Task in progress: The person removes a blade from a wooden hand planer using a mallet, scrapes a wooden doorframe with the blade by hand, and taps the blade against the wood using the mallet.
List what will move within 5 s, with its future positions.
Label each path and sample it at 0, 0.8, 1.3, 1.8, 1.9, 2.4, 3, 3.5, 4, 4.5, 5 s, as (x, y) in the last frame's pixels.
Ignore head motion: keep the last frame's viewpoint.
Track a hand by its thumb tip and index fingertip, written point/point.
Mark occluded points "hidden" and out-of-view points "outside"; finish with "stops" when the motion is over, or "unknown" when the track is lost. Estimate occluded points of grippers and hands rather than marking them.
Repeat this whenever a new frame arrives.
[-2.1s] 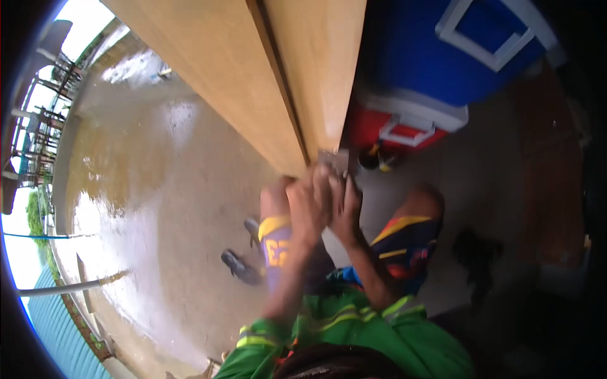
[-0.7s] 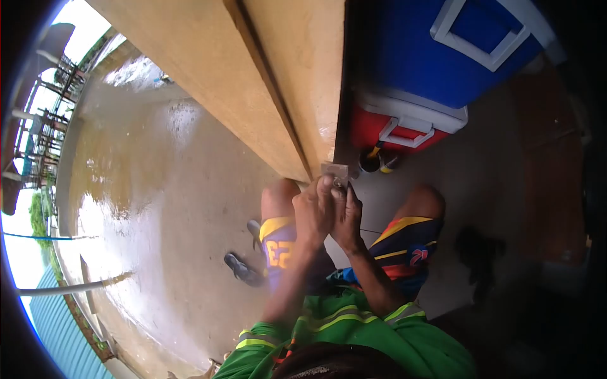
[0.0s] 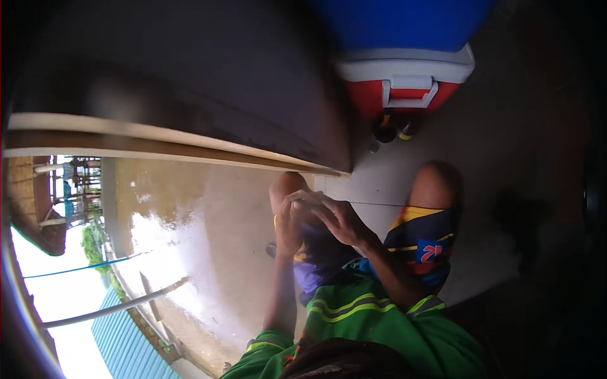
flat metal planer blade: (309, 198) (321, 199) (345, 200) (363, 202) (361, 204) (316, 223) (106, 289) (150, 256) (170, 251) (177, 268) (178, 244)
left hand: (296, 202)/(309, 196) (302, 201)/(305, 197) (331, 210)/(341, 208) (349, 215)/(359, 221) (349, 215)/(360, 222) (244, 194)/(227, 185) (222, 168)/(166, 149) (232, 163)/(164, 153) (229, 174)/(164, 155) (222, 173)/(157, 158) (220, 172)/(158, 157)
right hand: (316, 210)/(308, 195) (339, 203)/(337, 200) (368, 185)/(353, 184) (382, 178)/(368, 195) (375, 180)/(362, 197) (297, 126)/(331, 173) (52, 267)/(90, 266) (91, 245)/(131, 236) (126, 248)/(164, 236) (142, 265)/(171, 256) (128, 235)/(164, 238)

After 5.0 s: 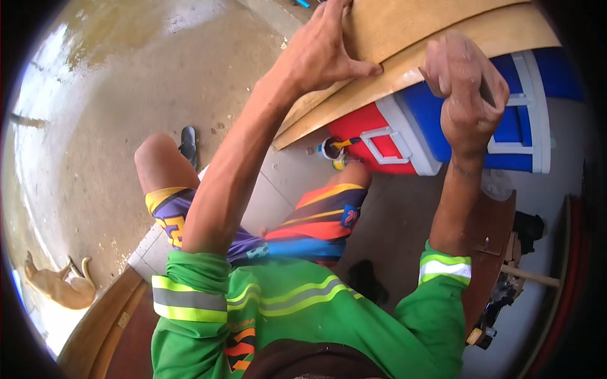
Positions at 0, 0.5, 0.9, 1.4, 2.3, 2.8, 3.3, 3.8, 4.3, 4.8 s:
flat metal planer blade: (444, 83) (435, 86) (426, 86) (424, 86) (435, 87) (461, 85) (457, 90) (443, 90) (414, 82) (436, 90)
left hand: (376, 62)/outside (376, 63)/outside (377, 61)/outside (377, 67)/outside (377, 68)/outside (390, 14)/outside outside (402, 34)/outside (340, 98)/(327, 29) (335, 94)/(326, 29)
right hand: (472, 50)/(456, 76) (465, 64)/(450, 78) (457, 72)/(444, 79) (445, 62)/(433, 85) (463, 61)/(453, 90) (503, 73)/(459, 63) (507, 75)/(480, 92) (494, 79)/(472, 100) (465, 70)/(445, 88) (475, 81)/(453, 103)

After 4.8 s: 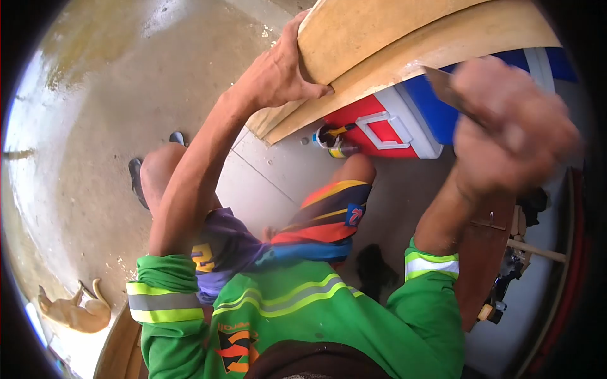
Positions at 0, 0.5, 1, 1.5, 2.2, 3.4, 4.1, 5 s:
flat metal planer blade: (457, 97) (430, 93) (427, 99) (423, 105) (357, 103) (384, 70) hidden hidden
left hand: (325, 89)/(307, 14) (326, 90)/(306, 14) (325, 87)/(308, 13) (327, 90)/(307, 16) (327, 86)/(311, 7) (307, 40)/(304, 28) (233, 63)/(224, 56) (350, 111)/(291, 37)
right hand: (508, 92)/(477, 114) (491, 104)/(459, 104) (420, 83)/(398, 98) (456, 115)/(434, 124) (399, 105)/(387, 122) (391, 124)/(391, 136) (364, 142)/(362, 143) (288, 180)/(291, 176)

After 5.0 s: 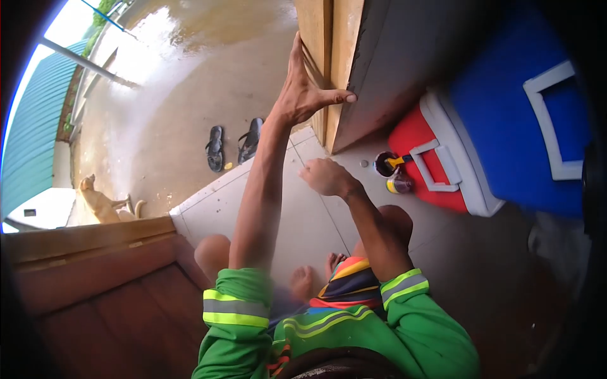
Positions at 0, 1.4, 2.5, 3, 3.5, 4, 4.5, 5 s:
flat metal planer blade: hidden (289, 93) (288, 84) (274, 117) (295, 99) (301, 94) (300, 84) (287, 91)
left hand: (353, 103)/(299, 32) (288, 105)/(272, 86) (294, 111)/(311, 82) stops
right hand: (303, 171)/(314, 174) (265, 48)/(290, 77) (254, 53)/(295, 76) (252, 98)/(279, 100) (271, 61)/(299, 86) (284, 61)/(300, 80) (272, 19)/(282, 55) (251, 52)/(284, 72)

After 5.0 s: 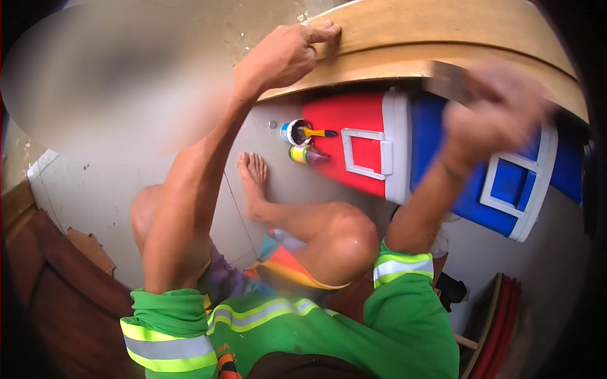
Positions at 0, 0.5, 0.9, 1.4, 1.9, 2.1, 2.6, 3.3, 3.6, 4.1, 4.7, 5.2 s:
flat metal planer blade: (459, 84) (473, 86) (461, 91) (453, 91) (457, 96) (445, 92) (478, 100) (450, 85) (447, 81) (490, 100) (484, 93) (467, 86)
right hand: (541, 102)/(511, 107) (528, 86)/(514, 88) (513, 77)/(485, 81) (499, 83)/(468, 64) (542, 107)/(504, 114) (528, 101)/(486, 101) (537, 103)/(511, 104) (505, 55)/(481, 74) (518, 75)/(495, 91) (538, 98)/(512, 90) (557, 106)/(529, 107) (538, 89)/(503, 92)

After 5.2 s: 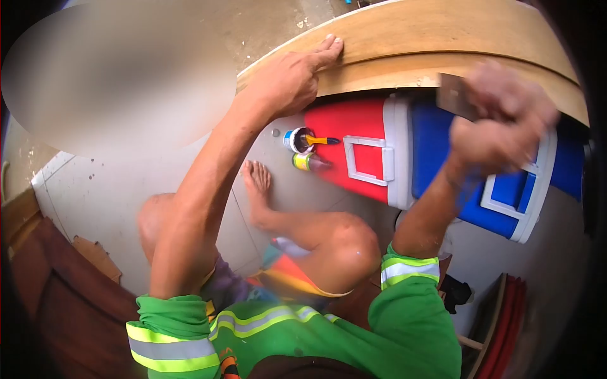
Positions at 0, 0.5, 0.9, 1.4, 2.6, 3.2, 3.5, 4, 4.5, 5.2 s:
flat metal planer blade: (463, 99) (453, 95) (451, 92) hidden (469, 88) (466, 77) (475, 80) (474, 89) (411, 75) (459, 67)
mallet with green handle: hidden hidden hidden hidden (525, 203) (521, 288) (515, 239) (547, 206) (556, 212) (551, 235)
left hand: (305, 70)/(340, 43) (306, 70)/(338, 40) (308, 71)/(339, 42) (433, 236)/(477, 192) (475, 110)/(469, 57) (460, 103)/(471, 63) (465, 107)/(476, 70) (468, 107)/(472, 68) (408, 104)/(406, 67) (449, 95)/(453, 60)
right hand: (533, 99)/(498, 103) (530, 94)/(498, 100) (529, 99)/(493, 103) (487, 235)/(474, 231) (526, 200)/(531, 188) (535, 294)/(540, 284) (503, 274)/(513, 243) (534, 240)/(554, 197) (543, 245)/(564, 201) (537, 256)/(565, 226)

